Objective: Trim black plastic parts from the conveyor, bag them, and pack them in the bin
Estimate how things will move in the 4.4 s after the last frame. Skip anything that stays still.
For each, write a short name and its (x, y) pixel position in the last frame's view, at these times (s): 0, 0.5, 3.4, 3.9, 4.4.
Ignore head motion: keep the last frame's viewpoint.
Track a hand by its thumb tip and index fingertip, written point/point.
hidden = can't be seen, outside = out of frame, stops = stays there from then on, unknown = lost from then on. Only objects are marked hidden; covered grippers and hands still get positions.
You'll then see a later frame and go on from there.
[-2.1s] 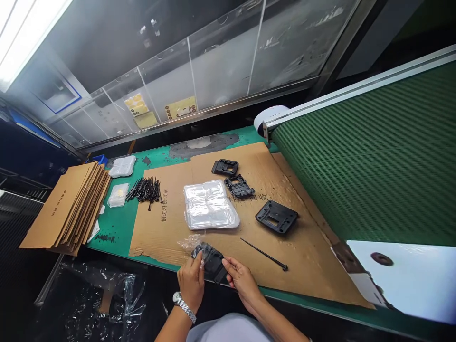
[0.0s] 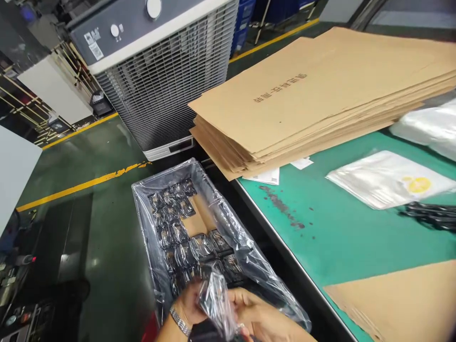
black plastic plate: (215, 304) (193, 244) hidden hidden hidden
clear plastic bag: (217, 300) (193, 243) hidden hidden hidden
black plastic plate with window: hidden hidden hidden outside (224, 259)
left hand: (217, 286)/(222, 293) (191, 244)/(189, 244) unknown
right hand: (231, 319)/(228, 316) (199, 251)/(199, 236) unknown

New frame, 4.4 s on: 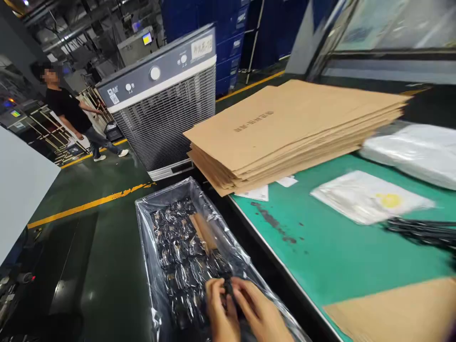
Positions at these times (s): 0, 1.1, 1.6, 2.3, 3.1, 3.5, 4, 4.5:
black plastic plate with window: (229, 289) (185, 229) (187, 247) (199, 257) (201, 255) (201, 244) (203, 232) hidden
left hand: (226, 295)/(226, 283) (173, 228)/(178, 228) unknown

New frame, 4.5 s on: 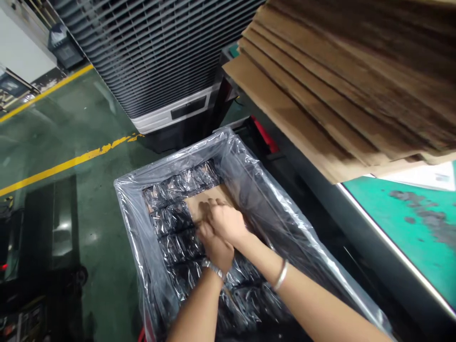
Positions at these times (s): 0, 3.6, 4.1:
right hand: (209, 212)/(208, 210) (228, 198)/(225, 192) (188, 208)/(188, 206)

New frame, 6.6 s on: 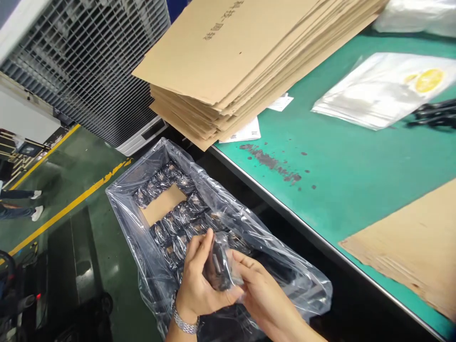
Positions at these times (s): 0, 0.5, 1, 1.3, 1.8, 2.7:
bagged black plastic part: (219, 262) (180, 218) (171, 193) (173, 192) (172, 194) hidden
left hand: (238, 290)/(206, 229) (173, 224)/(169, 217) (175, 198)/(167, 190) (177, 197)/(170, 188) unknown
right hand: (222, 252)/(218, 262) (182, 212)/(180, 208) (170, 189)/(172, 189) (172, 186)/(173, 184) (174, 171)/(176, 169) (172, 174)/(175, 175)

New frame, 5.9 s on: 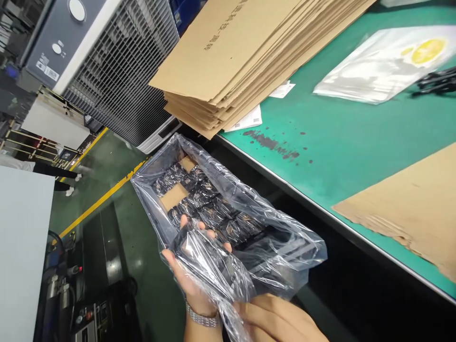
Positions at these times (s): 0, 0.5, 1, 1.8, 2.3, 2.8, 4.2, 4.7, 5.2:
bagged black plastic part: (210, 266) (205, 257) (202, 256) (181, 208) (175, 188) (180, 189) hidden hidden hidden
bagged black plastic part: (178, 172) (178, 172) (178, 172) (178, 172) (178, 172) (178, 172) (182, 200) (217, 243) (241, 261)
left hand: (165, 250)/(192, 220) (160, 247)/(175, 219) (172, 266)/(178, 224) (177, 211)/(173, 205) (178, 193)/(170, 188) (182, 194)/(175, 188) unknown

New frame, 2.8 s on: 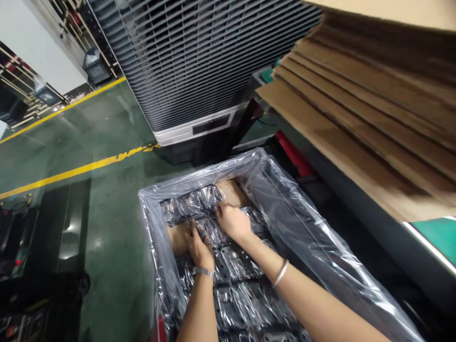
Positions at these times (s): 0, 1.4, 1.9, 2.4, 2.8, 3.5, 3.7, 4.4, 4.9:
bagged black plastic part: (206, 231) hidden hidden hidden hidden (213, 239) hidden hidden hidden
bagged black plastic part: (209, 198) hidden hidden hidden hidden (200, 266) (181, 236) (179, 230) hidden
bagged black plastic part: (190, 203) (190, 203) (190, 203) (190, 203) (190, 203) (190, 203) (190, 203) (190, 203) (200, 194)

